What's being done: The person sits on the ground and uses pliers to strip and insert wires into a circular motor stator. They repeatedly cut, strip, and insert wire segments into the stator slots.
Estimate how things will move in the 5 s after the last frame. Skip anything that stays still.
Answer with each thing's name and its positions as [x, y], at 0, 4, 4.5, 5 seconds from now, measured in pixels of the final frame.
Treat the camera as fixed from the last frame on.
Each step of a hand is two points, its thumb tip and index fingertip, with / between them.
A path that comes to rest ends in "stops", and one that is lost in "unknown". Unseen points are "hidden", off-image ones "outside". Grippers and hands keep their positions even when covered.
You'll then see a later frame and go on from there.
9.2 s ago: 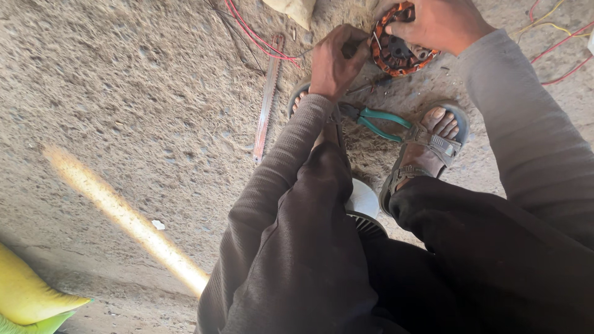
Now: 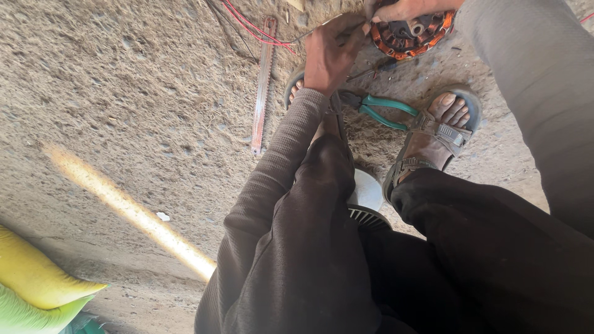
left hand: [364, 28]/[363, 16] [353, 26]/[355, 16] [345, 51]/[342, 45] [305, 57]/[311, 48]

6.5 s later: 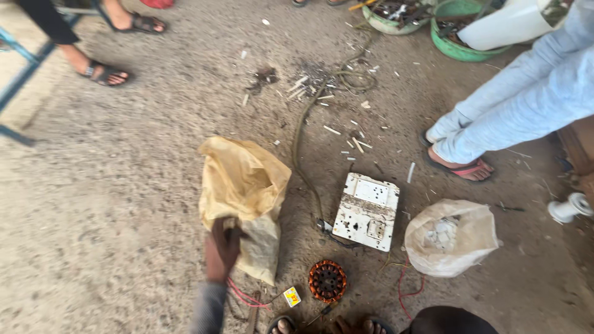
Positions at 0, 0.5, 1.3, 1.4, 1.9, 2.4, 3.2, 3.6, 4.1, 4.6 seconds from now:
teal-handled cutting pliers: hidden hidden [335, 325] [324, 316] [304, 312] [306, 318] [311, 322] outside [323, 328] [318, 304]
thin white wire sleeving: hidden [232, 227] [271, 247] [277, 266] [288, 307] [294, 307] hidden hidden hidden hidden
left hand: [237, 229]/[234, 223] [236, 266]/[240, 265] [276, 293]/[280, 295] [278, 303]/[283, 300] [284, 325]/[287, 321] [286, 325]/[290, 324] [289, 326]/[292, 327] [272, 289]/[272, 289] [197, 296]/[195, 300] [251, 286]/[251, 290]
right hand: [325, 325]/[328, 319] outside outside outside/[329, 332] [314, 333]/[313, 323] outside/[317, 326] outside/[322, 330] outside outside [323, 324]/[323, 321]

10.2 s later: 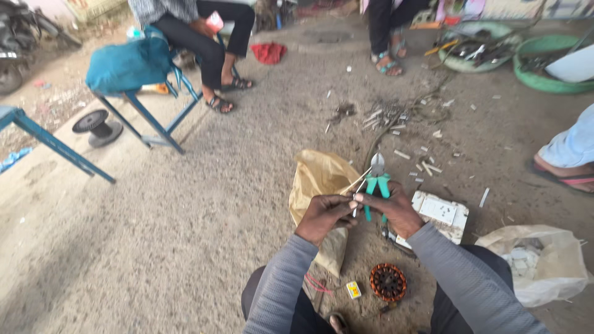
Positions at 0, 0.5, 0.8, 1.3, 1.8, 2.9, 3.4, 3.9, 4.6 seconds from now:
teal-handled cutting pliers: [377, 182] [402, 171] [405, 173] [404, 177] [398, 180] [384, 189] [368, 207] stops
thin white wire sleeving: [360, 186] [372, 181] [374, 182] [374, 184] [371, 186] [362, 184] [349, 182] [344, 186] hidden
left hand: [350, 205]/[355, 202] [357, 200]/[362, 197] [357, 199]/[363, 200] [356, 199]/[365, 201] [355, 201]/[364, 200] [348, 200]/[351, 198] [337, 196]/[339, 190] [338, 198]/[339, 192] [339, 203]/[341, 201]
right hand: [361, 198]/[361, 191] [375, 183]/[379, 173] [379, 184]/[390, 172] [374, 187]/[380, 178] [369, 192]/[374, 183] [367, 194]/[371, 192] [361, 217]/[374, 224] [362, 217]/[374, 221] [364, 217]/[382, 227]

